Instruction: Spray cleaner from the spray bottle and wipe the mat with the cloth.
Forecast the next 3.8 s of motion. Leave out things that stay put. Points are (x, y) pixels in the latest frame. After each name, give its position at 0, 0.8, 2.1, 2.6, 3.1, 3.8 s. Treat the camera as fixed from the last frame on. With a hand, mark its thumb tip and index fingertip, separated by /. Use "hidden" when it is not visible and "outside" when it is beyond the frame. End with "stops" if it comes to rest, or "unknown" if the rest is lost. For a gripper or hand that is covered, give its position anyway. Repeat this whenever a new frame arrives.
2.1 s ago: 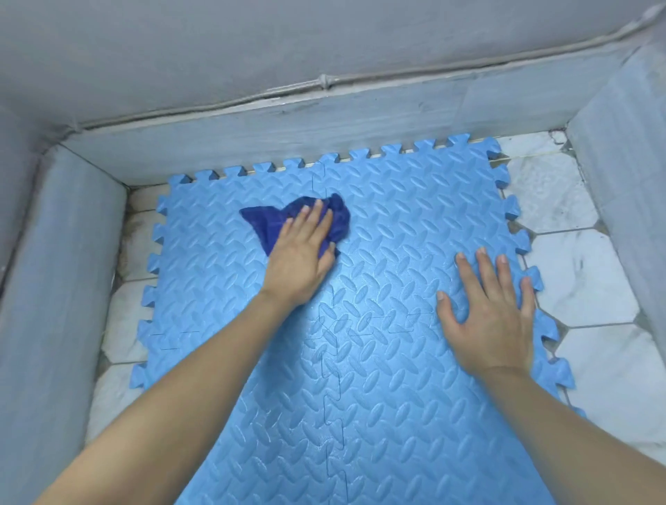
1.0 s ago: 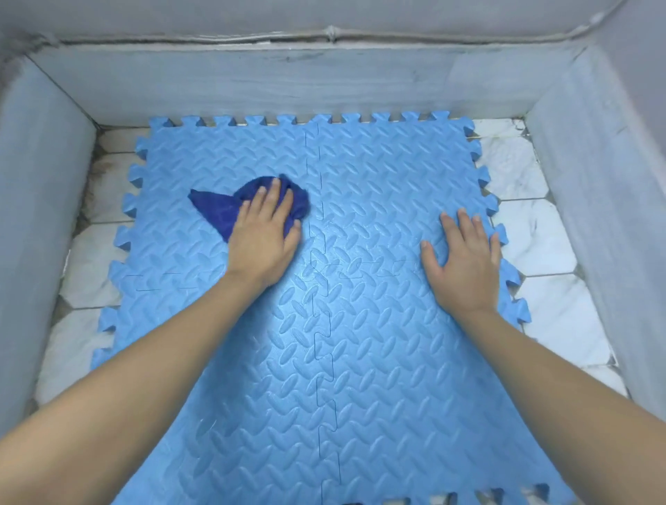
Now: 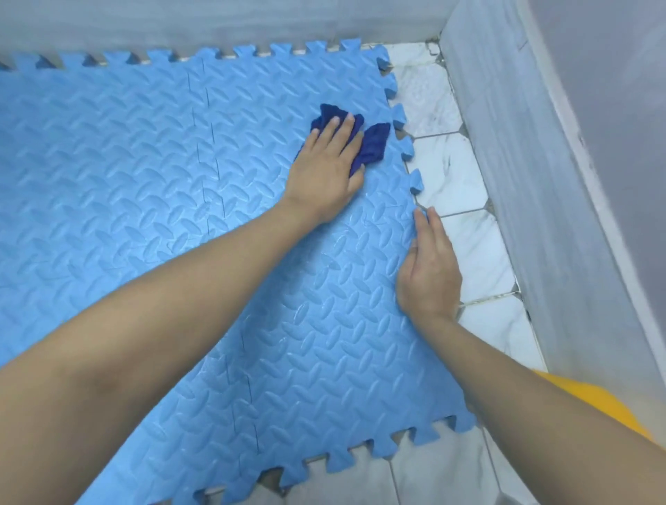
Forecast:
dark blue cloth: (349, 141) (177, 355) (343, 248) (382, 311) (351, 314) (399, 417)
left hand: (360, 167)/(354, 136) (176, 406)/(182, 347) (356, 279)/(366, 244) (378, 355)/(401, 315) (359, 378)/(379, 333) (398, 414)/(407, 386)
right hand: (420, 244)/(422, 212) (329, 270)/(340, 240) (436, 335)/(455, 299) (455, 343)/(455, 302) (451, 342)/(452, 302) (504, 416)/(513, 372)

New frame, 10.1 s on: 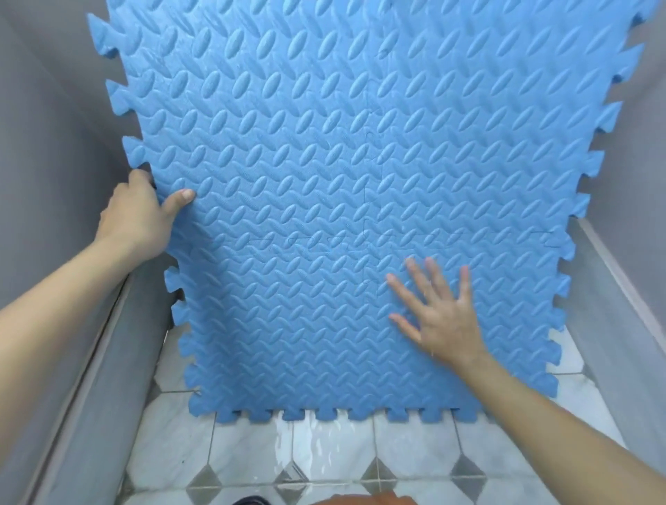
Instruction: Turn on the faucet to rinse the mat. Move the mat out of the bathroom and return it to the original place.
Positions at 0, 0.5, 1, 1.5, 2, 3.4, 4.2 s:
blue foam puzzle mat: (369, 224) (365, 240) (371, 242) (365, 269) (363, 274) hidden hidden
left hand: (192, 187)/(148, 183) (189, 185)/(148, 185) (183, 190)/(145, 177) (180, 207)/(158, 157) (187, 213)/(164, 161) unknown
right hand: (394, 307)/(395, 267) (372, 162)/(367, 112) (442, 33)/outside (454, 3)/outside (536, 197)/(578, 209) unknown

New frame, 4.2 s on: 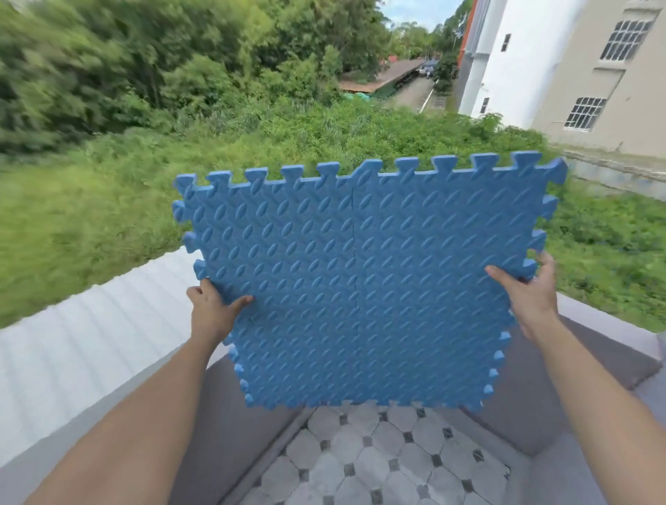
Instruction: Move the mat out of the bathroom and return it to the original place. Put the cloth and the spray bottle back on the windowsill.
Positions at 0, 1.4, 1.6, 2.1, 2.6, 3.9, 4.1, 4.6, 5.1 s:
blue foam puzzle mat: (362, 292) hidden outside outside outside outside stops
right hand: (485, 268)/(525, 251) outside outside outside outside outside outside outside outside

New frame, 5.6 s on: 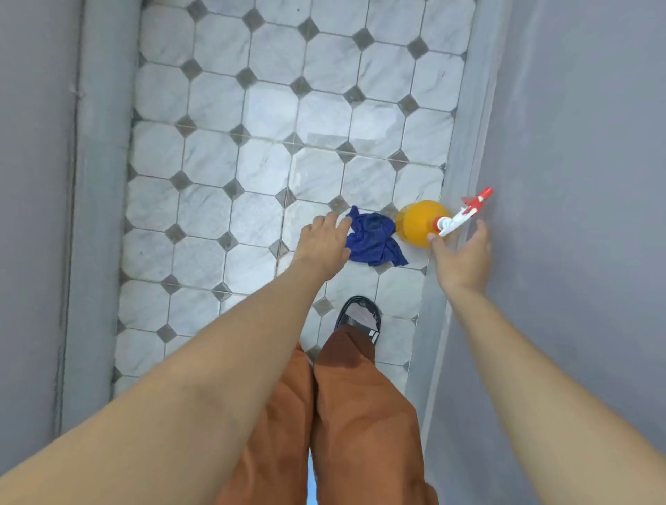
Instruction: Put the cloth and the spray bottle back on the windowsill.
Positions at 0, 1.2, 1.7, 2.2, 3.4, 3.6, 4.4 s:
dark blue cloth: (373, 238) outside hidden hidden hidden hidden hidden
orange spray bottle: (432, 222) outside hidden hidden hidden hidden hidden
left hand: (347, 246)/(345, 216) outside unknown

